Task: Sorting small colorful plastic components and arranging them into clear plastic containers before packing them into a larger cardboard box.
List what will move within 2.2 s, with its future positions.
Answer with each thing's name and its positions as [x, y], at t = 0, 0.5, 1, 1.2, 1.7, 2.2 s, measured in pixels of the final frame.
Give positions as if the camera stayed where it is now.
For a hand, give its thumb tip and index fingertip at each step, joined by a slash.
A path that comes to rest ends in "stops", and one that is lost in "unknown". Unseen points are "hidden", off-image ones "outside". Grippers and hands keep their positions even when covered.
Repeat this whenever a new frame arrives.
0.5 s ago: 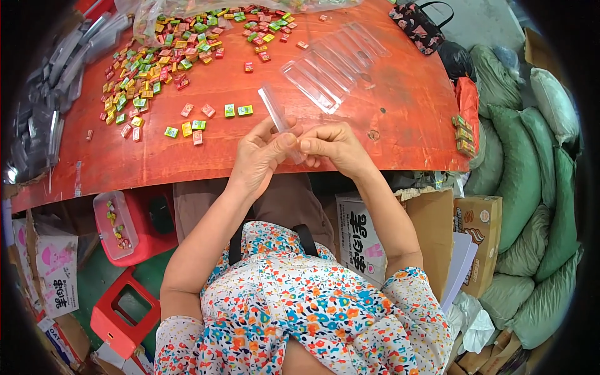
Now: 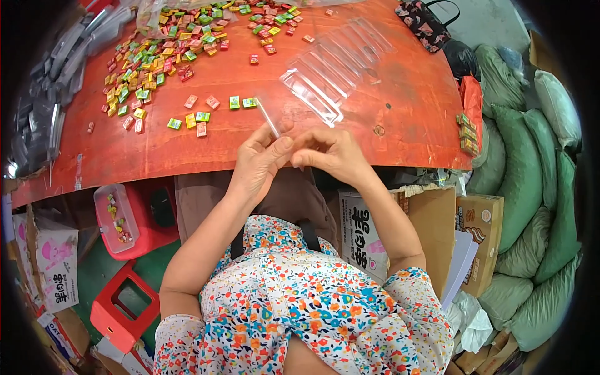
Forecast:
clear plastic tray: [277, 129] [282, 133] [263, 144] [268, 139] [288, 144] [309, 129]
left hand: [285, 138]/[283, 120] [286, 144]/[285, 119] [275, 153]/[267, 128] [278, 160]/[268, 132] [277, 151]/[277, 120] [314, 138]/[305, 108]
right hand: [298, 147]/[300, 141] [298, 149]/[298, 158] [291, 164]/[298, 155] [288, 174]/[287, 169] [301, 161]/[312, 160] [318, 139]/[323, 131]

